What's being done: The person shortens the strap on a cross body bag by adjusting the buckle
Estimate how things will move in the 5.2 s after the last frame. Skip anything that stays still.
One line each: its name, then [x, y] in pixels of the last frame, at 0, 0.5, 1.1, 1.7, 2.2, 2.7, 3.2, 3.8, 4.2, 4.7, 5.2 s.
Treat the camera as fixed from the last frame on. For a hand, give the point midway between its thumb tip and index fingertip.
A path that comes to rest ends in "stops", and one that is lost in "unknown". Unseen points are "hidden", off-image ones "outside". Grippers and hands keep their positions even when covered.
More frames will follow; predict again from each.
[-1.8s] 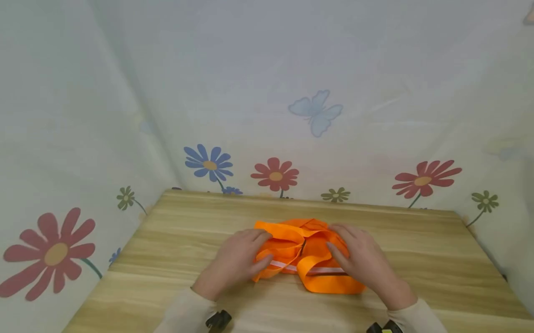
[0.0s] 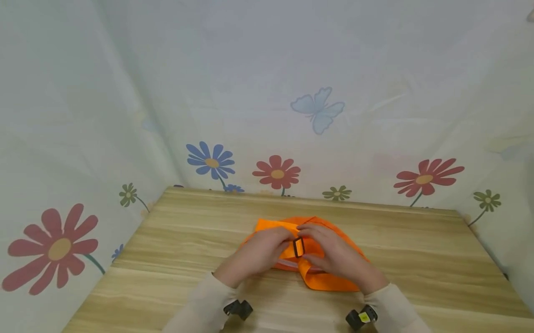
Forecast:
right hand: [293, 244] [295, 247] [300, 246] [305, 249] [303, 246] [306, 246] [306, 246] [297, 251] [298, 248] [293, 248] [303, 249]

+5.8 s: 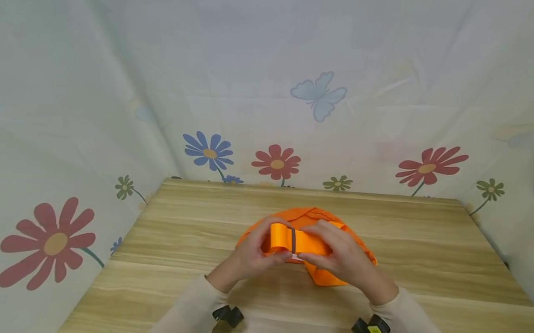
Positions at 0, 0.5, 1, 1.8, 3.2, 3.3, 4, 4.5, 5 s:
left hand: [285, 237] [281, 236] [282, 236] [286, 239] [280, 244] [278, 243] [253, 233] [238, 228] [256, 236]
right hand: [293, 243] [301, 240] [304, 242] [297, 242] [294, 246] [295, 245] [311, 236] [318, 233] [311, 231]

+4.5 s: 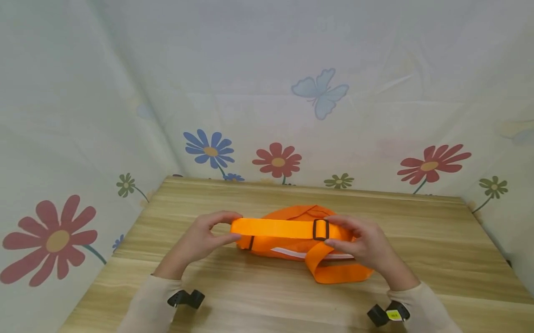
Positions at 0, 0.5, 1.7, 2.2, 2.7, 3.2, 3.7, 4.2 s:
left hand: [239, 226] [257, 234] [284, 225] [287, 223] [288, 224] [287, 222] [287, 225] [282, 221]
right hand: [319, 231] [312, 229] [310, 230] [310, 232] [309, 231] [306, 230] [302, 232] [301, 232]

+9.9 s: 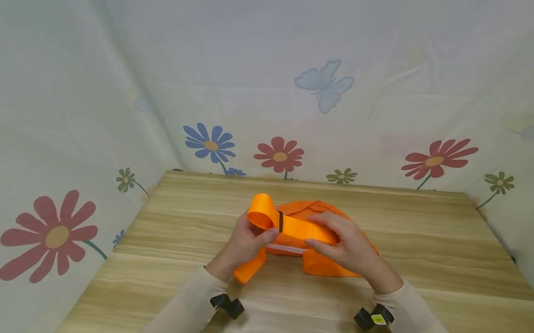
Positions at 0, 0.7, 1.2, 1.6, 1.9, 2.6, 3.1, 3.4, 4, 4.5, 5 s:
left hand: [275, 219] [281, 225] [282, 225] [277, 223] [276, 223] [278, 221] [280, 226] [281, 224] [281, 231] [285, 231] [279, 224]
right hand: [300, 231] [295, 234] [293, 233] [302, 234] [299, 233] [295, 233] [296, 232] [294, 231] [293, 237] [290, 236] [300, 233]

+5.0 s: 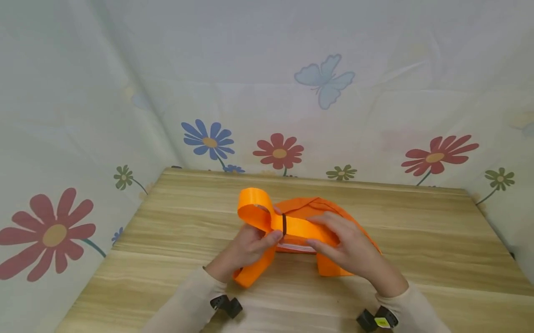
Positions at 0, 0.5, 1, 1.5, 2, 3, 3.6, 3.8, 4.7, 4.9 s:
left hand: [279, 222] [281, 223] [279, 226] [287, 229] [288, 236] [281, 234] [244, 236] [235, 235] [201, 232] [195, 229]
right hand: [300, 231] [302, 227] [302, 228] [295, 231] [294, 235] [300, 236] [313, 235] [316, 235] [324, 235] [327, 234]

